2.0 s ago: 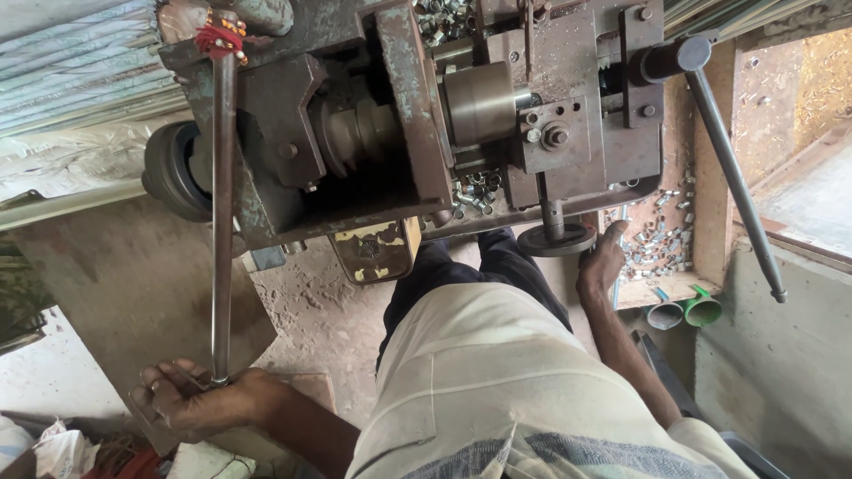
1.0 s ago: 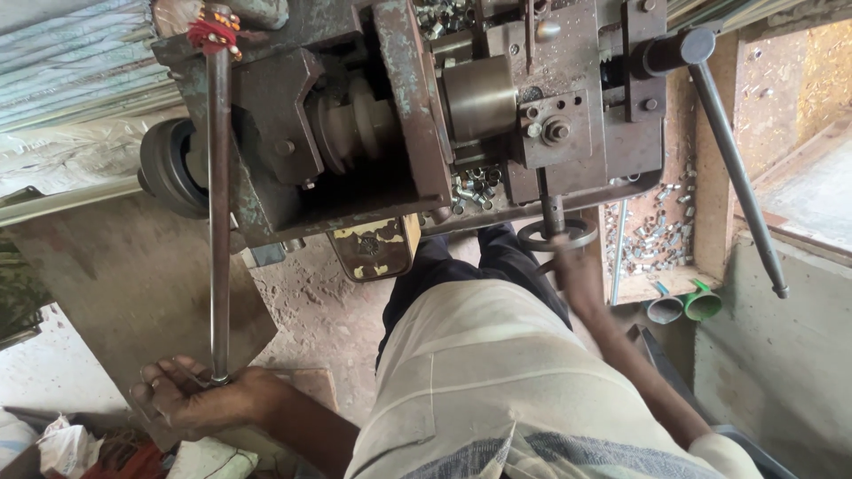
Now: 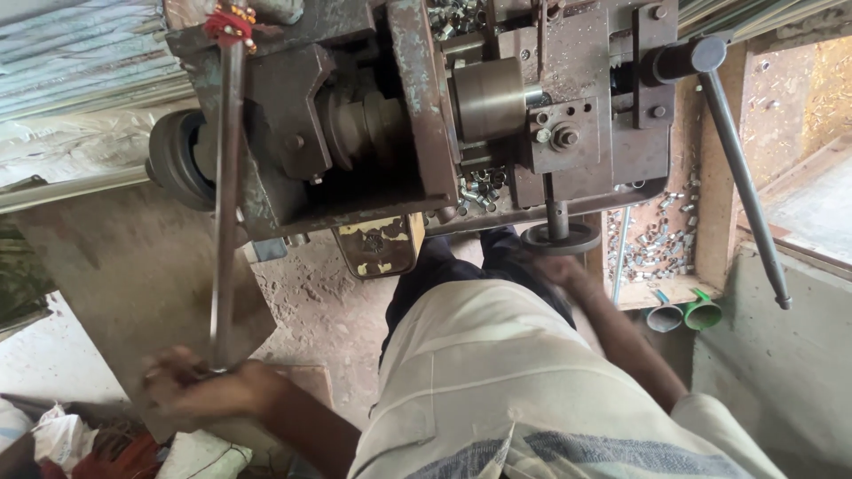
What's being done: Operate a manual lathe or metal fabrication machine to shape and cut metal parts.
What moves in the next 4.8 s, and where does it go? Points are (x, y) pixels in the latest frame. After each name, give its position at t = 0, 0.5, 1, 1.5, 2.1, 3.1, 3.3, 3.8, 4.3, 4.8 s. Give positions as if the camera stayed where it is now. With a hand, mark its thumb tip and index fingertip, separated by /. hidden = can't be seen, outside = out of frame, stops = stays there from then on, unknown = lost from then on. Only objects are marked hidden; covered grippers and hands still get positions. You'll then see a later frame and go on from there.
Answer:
long steel lever with red thread: (226, 200) (227, 199) (229, 201) (231, 202) (228, 202) (228, 204) (228, 202) (229, 200) (235, 201) (249, 203)
left hand: (150, 375)/(145, 369) (153, 378)/(146, 367) (156, 381)/(147, 371) (157, 380)/(150, 370) (161, 377)/(156, 364) (156, 382)/(146, 373) (155, 381)/(148, 371) (158, 381)/(149, 370) (160, 378)/(153, 366) (214, 359)/(194, 372)
right hand: (532, 262)/(523, 245) (534, 260)/(529, 273) (622, 224)/(584, 230) (620, 224)/(580, 233) (545, 266)/(534, 273) (576, 248)/(551, 259) (621, 226)/(584, 231) (619, 223)/(575, 230) (549, 252)/(544, 250) (562, 249)/(553, 241)

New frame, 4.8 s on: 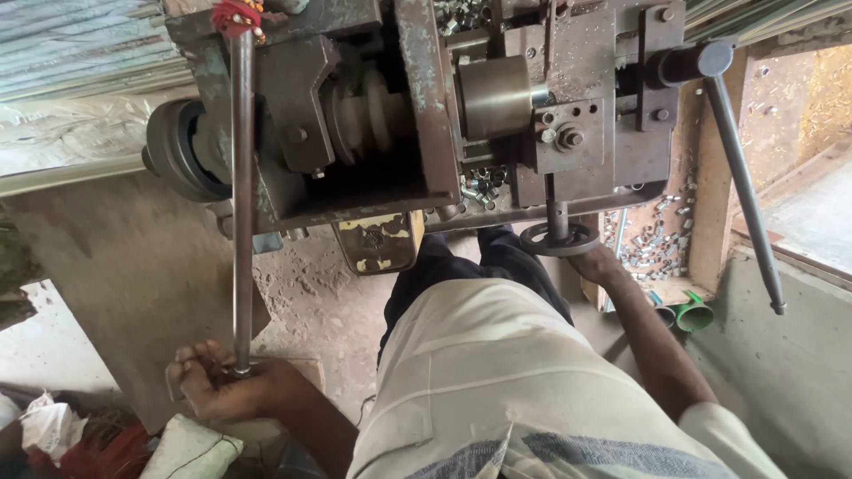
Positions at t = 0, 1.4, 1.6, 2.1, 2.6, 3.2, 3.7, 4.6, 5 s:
long steel lever with red thread: (244, 196) (224, 197) (230, 192) (237, 196) (232, 195) (222, 198) stops
left hand: (205, 352)/(185, 365) (152, 377)/(147, 363) (155, 375)/(151, 362) (164, 367)/(156, 357) (151, 374)/(145, 364) (147, 375)/(143, 368) (149, 376)/(143, 363) (163, 378)/(162, 359) (149, 373)/(142, 366)
right hand: (556, 248)/(547, 240) (616, 222)/(574, 225) (579, 230)/(557, 246) (539, 263)/(544, 258) (553, 275)/(537, 262) (609, 229)/(576, 231) (617, 225)/(573, 234) (520, 263)/(518, 260) (521, 266)/(516, 265)

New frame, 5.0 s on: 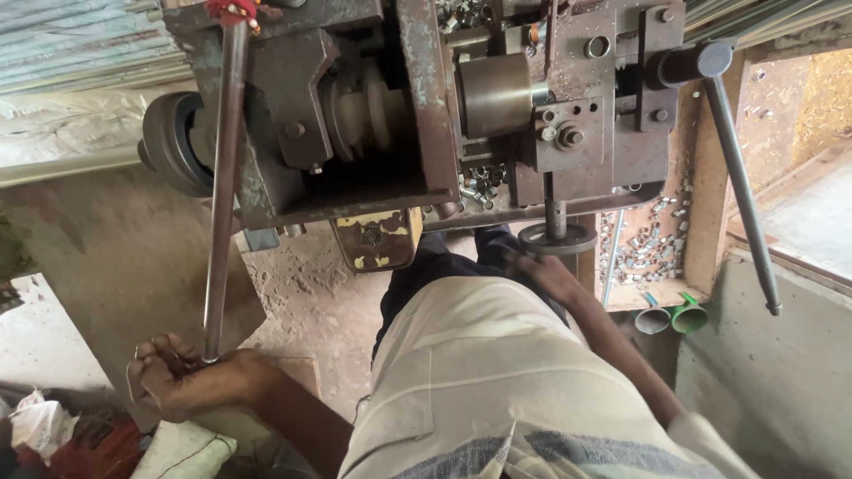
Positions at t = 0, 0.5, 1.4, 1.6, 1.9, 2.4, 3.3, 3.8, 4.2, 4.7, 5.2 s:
right hand: (523, 263)/(518, 262) (562, 249)/(548, 268) (563, 238)/(544, 256) (537, 237)/(533, 245) (522, 259)/(524, 263) (560, 271)/(546, 278) (614, 223)/(578, 231) (566, 240)/(551, 247) (576, 268)/(562, 270) (516, 262)/(518, 270) (561, 254)/(547, 265)

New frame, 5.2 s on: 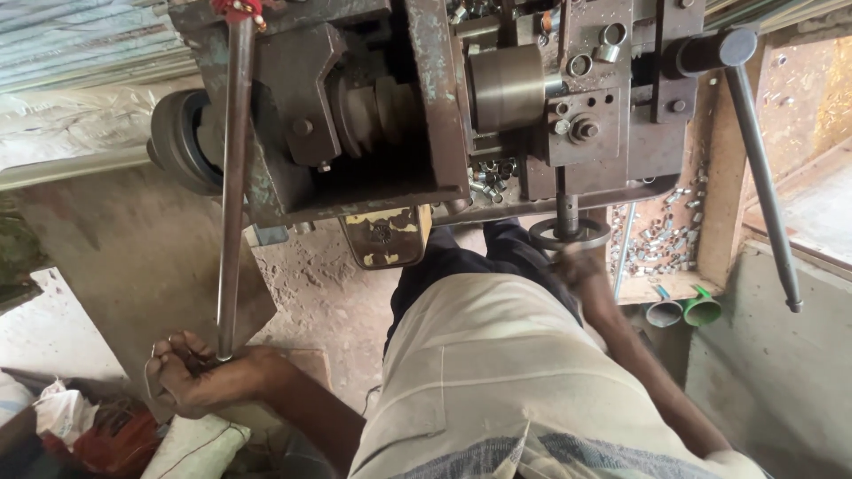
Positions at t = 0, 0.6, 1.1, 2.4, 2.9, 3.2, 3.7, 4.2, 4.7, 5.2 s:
right hand: (572, 246)/(556, 258) (632, 216)/(586, 223) (539, 238)/(533, 256) (541, 252)/(536, 269) (632, 217)/(588, 222) (629, 216)/(587, 220) (581, 236)/(574, 241) (559, 233)/(553, 229) (539, 245)/(539, 243) (634, 216)/(590, 219)

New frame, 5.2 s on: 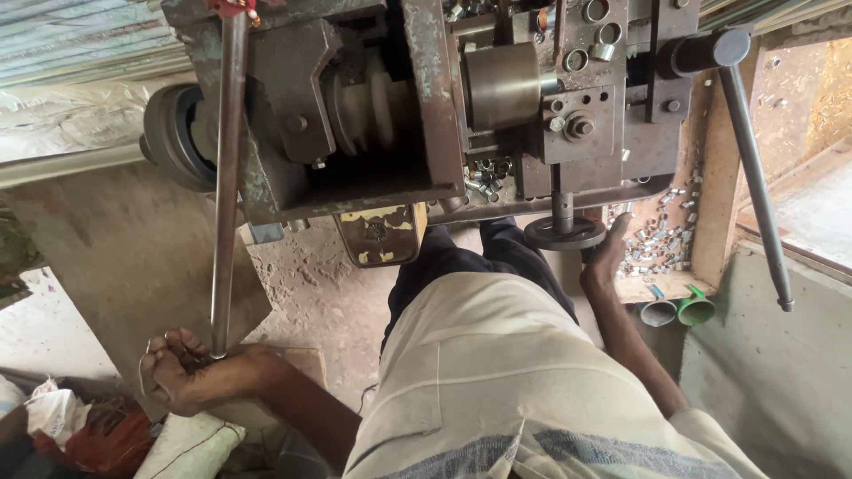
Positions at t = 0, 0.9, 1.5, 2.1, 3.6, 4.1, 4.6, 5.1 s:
left hand: (156, 363)/(156, 346) (160, 361)/(159, 348) (159, 357)/(156, 349) (161, 360)/(159, 350) (193, 357)/(189, 349) (156, 365)/(154, 352) stops
right hand: (629, 218)/(586, 221) (586, 244)/(577, 242) (538, 262)/(522, 249) (610, 225)/(579, 237) (549, 240)/(543, 231) (583, 244)/(576, 247) (629, 221)/(586, 223) (623, 216)/(580, 222)

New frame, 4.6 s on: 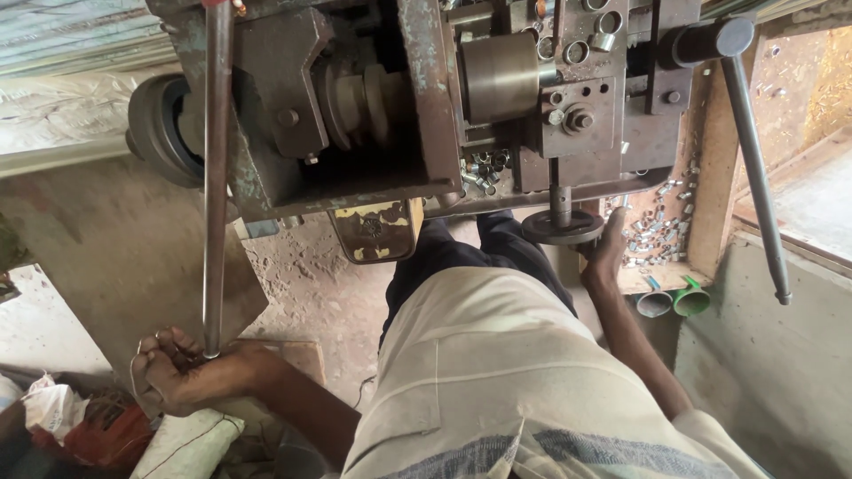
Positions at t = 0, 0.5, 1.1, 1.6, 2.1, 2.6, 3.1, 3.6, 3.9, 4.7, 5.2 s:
left hand: (147, 362)/(145, 347) (146, 363)/(142, 348) (147, 361)/(147, 347) (159, 368)/(157, 352) (149, 364)/(146, 350) (147, 363)/(143, 347) (146, 364)/(145, 347) (150, 357)/(152, 344) (178, 359)/(168, 356) (147, 364)/(146, 351) (149, 360)/(146, 347)
right hand: (625, 212)/(581, 214) (620, 206)/(576, 212) (566, 224)/(559, 232) (551, 235)/(544, 226) (541, 236)/(542, 230) (624, 212)/(581, 214) (621, 213)/(574, 216) (586, 247)/(574, 245) (547, 234)/(539, 219) (587, 235)/(557, 245) (620, 207)/(576, 216)

